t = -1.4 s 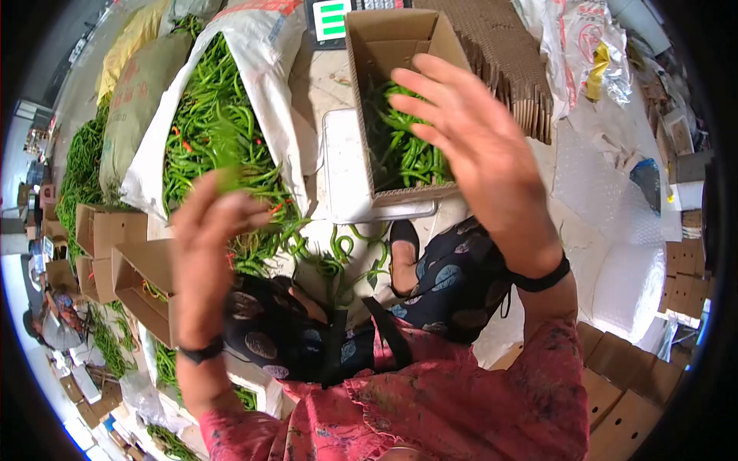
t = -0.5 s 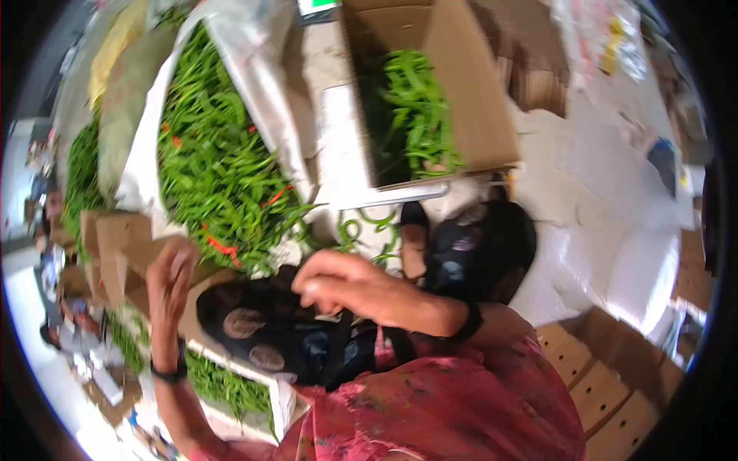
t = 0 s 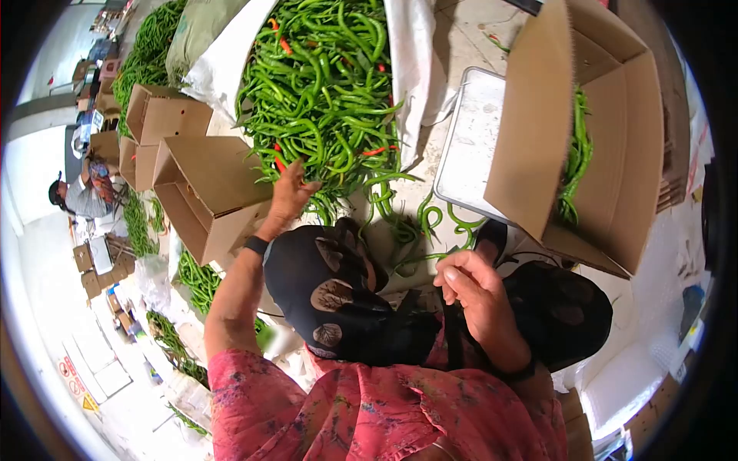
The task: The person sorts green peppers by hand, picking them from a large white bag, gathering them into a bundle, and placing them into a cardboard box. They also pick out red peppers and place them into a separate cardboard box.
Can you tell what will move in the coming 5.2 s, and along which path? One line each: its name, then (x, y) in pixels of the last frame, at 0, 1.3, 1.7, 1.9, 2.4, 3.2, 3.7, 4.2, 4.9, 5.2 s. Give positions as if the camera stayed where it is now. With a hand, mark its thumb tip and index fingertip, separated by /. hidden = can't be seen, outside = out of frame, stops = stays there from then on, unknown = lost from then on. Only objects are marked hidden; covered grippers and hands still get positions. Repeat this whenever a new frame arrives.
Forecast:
bunch of green peppers: hidden (167, 202) (305, 354) (340, 340) (382, 320) (380, 259) (413, 302) (440, 299) (414, 318) (417, 310)
left hand: (317, 183)/(302, 162) (187, 208)/(193, 170) (321, 374)/(328, 330) (345, 342)/(352, 302) (382, 344)/(389, 321) (360, 259)/(361, 233) (413, 331)/(404, 272) (292, 340)/(306, 329) (344, 350)/(337, 311) (386, 320)/(400, 311)
right hand: (451, 270)/(439, 268) (404, 261)/(397, 259) (391, 286)/(363, 274) (458, 288)/(446, 264) (395, 320)/(400, 294) (452, 294)/(450, 291) (411, 307)/(406, 286) (449, 300)/(440, 277) (424, 321)/(416, 285) (434, 298)/(419, 279)

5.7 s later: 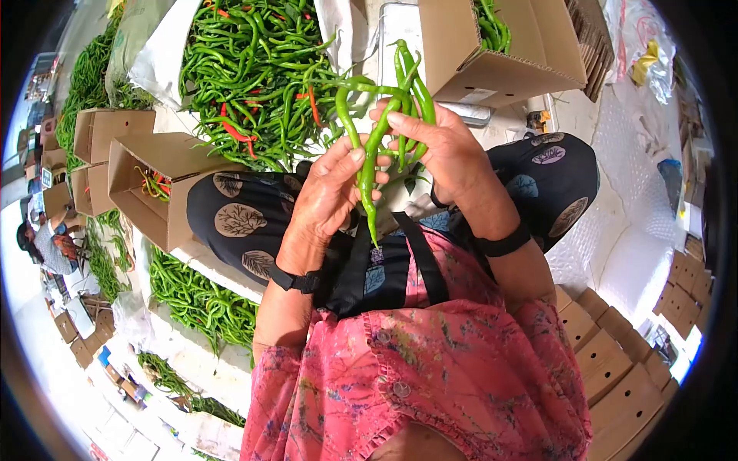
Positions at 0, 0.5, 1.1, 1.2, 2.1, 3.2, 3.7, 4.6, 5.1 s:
bunch of green peppers: (387, 124) (415, 110) (487, 19) (487, 19) hidden hidden hidden hidden hidden
bunch of curled green peppers: hidden hidden hidden hidden (389, 136) (406, 100) (409, 134) (407, 154) (418, 138)
left hand: (360, 151)/(375, 141) (397, 162)/(396, 134) (338, 151)/(340, 147) (371, 168)/(374, 166) (360, 186)/(359, 186) (397, 203)/(394, 198) (330, 168)/(326, 170) (378, 191)/(368, 195) (385, 193)/(380, 188)
right hand: (397, 116)/(383, 107) (412, 107)/(396, 95) (579, 10)/outside (527, 73)/(493, 53) (385, 141)/(398, 137) (393, 94)/(394, 99) (394, 135)/(401, 144) (401, 158)/(398, 155) (409, 127)/(407, 133)

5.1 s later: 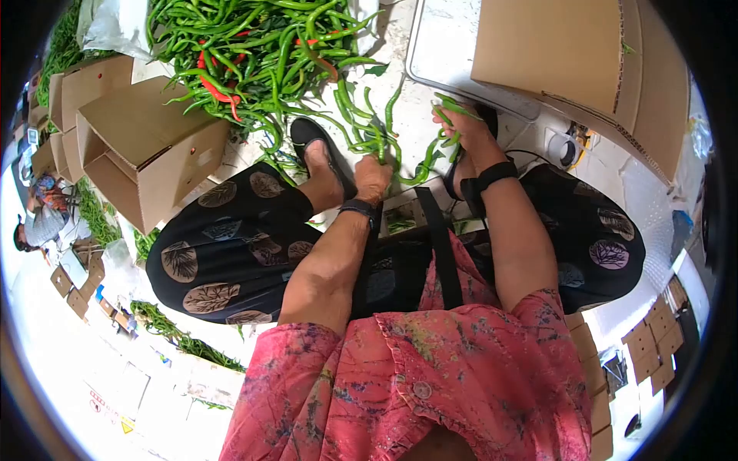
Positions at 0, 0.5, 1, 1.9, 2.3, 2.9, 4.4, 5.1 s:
bunch of curled green peppers: (447, 119) (447, 119) (447, 117) (447, 138) (371, 195) (404, 253) hidden hidden
long green pepper: hidden (411, 160) (412, 159) (318, 262) hidden hidden hidden hidden
bunch of green peppers: hidden hidden hidden hidden hidden hidden (255, 57) (261, 38)
left hand: (393, 170)/(388, 162) (397, 170)/(389, 160) (396, 184)/(408, 170) (377, 285)/(411, 227) (389, 223)/(390, 158) (347, 284)/(372, 153) (286, 92)/(266, 55) (255, 62)/(240, 40)
right hand: (439, 104)/(435, 109) (437, 111)/(437, 112) (437, 107)/(436, 107) (461, 130)/(444, 105) (414, 251)/(408, 221) (483, 235)/(459, 179) (373, 144)/(368, 117) (378, 180)/(370, 172)

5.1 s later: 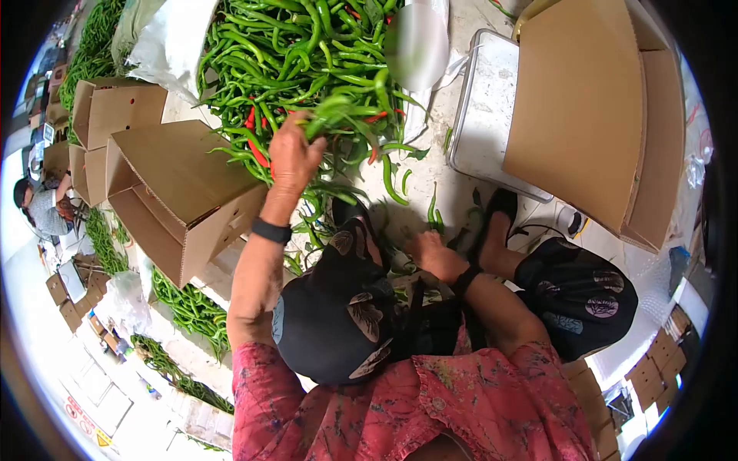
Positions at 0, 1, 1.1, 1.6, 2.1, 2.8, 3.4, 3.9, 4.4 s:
bunch of green peppers: (329, 118) (271, 332) (348, 394) (437, 317) (441, 293) (449, 305) (432, 291) (431, 310) (422, 314)
small bunch of long green peppers: hidden hidden hidden (509, 310) (501, 288) (488, 307) (512, 276) (495, 333) (473, 347)
left hand: (321, 141)/(309, 116) (273, 344)/(271, 211) (400, 429)/(390, 294) (445, 304)/(447, 269) (449, 263)/(454, 232) (480, 294)/(474, 254) (451, 277)/(446, 246) (447, 317)/(447, 248) (441, 303)/(439, 251)
right hand: (416, 257)/(408, 249) (494, 337)/(484, 288) (455, 408)/(441, 363) (513, 328)/(489, 316) (499, 315)/(484, 292) (490, 309)/(462, 319) (507, 304)/(504, 282) (495, 356)/(469, 336) (479, 360)/(458, 338)

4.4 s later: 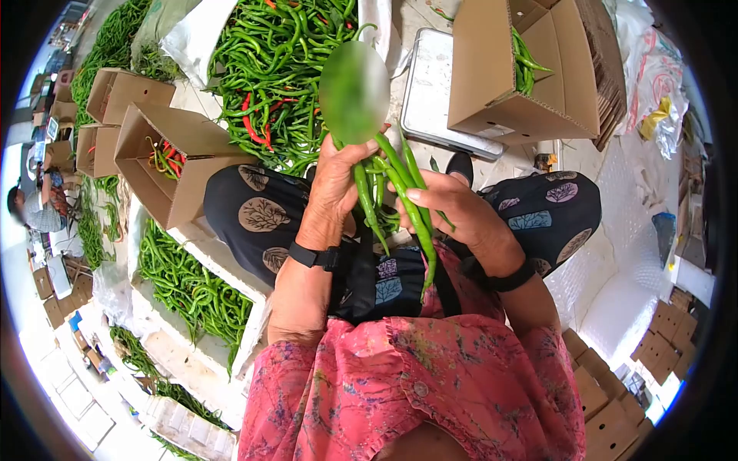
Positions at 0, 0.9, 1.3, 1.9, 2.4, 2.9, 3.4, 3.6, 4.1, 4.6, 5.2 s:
bunch of green peppers: (363, 167) (367, 140) (363, 158) (384, 184) (359, 190) (357, 174) (369, 196) (377, 207) (386, 203) (366, 205) (370, 201)
small bunch of long green peppers: (415, 196) (502, 117) (575, 49) (541, 61) hidden hidden hidden hidden hidden hidden hidden
small bunch of thick green peppers: hidden hidden hidden (423, 119) (473, 100) (448, 140) (436, 164) (445, 158) (546, 122) (474, 159) (424, 175)
left hand: (373, 141)/(368, 113) (368, 132)/(374, 121) (367, 143)/(384, 127) (377, 167)/(417, 171) (356, 154)/(377, 140) (368, 145)/(377, 127) (388, 166)/(386, 152) (399, 188)/(403, 176) (395, 212)/(404, 201) (368, 221)/(385, 211) (376, 196)/(393, 181)
right hand: (417, 188)/(398, 188) (510, 108)/(490, 88) (596, 30)/(589, 24) (402, 129)/(377, 117) (481, 67)/(459, 54) (416, 146)/(404, 117) (408, 166)/(403, 167) (415, 154)/(405, 148) (524, 99)/(522, 91) (444, 160)/(444, 147) (389, 193)/(389, 188)

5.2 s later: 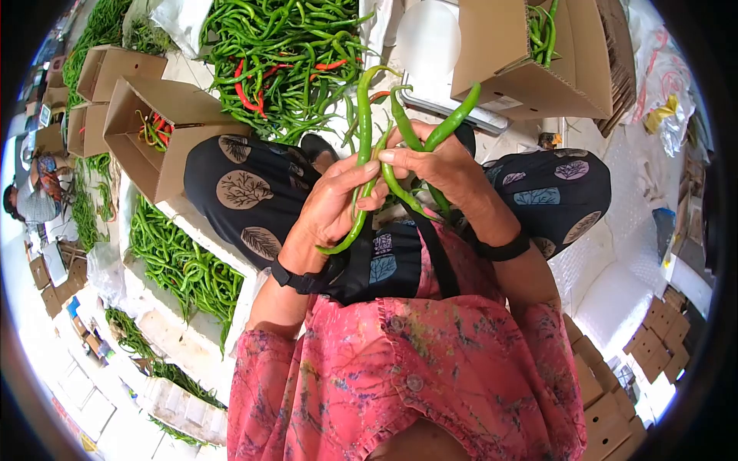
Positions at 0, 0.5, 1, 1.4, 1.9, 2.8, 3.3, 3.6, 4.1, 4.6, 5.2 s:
bunch of green peppers: (367, 167) (400, 178) hidden hidden hidden hidden hidden hidden hidden hidden hidden
small bunch of thick green peppers: (427, 141) (494, 125) (517, 100) (489, 97) (471, 107) (549, 19) hidden hidden hidden hidden hidden
bunch of green peppers: hidden hidden hidden hidden hidden hidden hidden (229, 20) (235, 18) (239, 13) outside
left hand: (373, 161)/(393, 146) (388, 193)/(384, 171) (444, 143)/(427, 93) (491, 134)/(489, 108) (453, 146)/(453, 104) (120, 141)/(114, 136) (220, 91)/(220, 84) (246, 44)/(246, 28) (252, 15)/(232, 35) (249, 9)/(228, 26) (239, 1)/(232, 4)
right hand: (388, 158)/(388, 153) (478, 103)/(459, 99) (550, 55)/(528, 55) (524, 82)/(486, 69) (465, 132)/(455, 110) (575, 22)/(574, 18) (389, 140)/(382, 144) (382, 135)/(377, 139) (370, 131)/(366, 136) (368, 121)/(364, 128) (367, 117)/(364, 125)

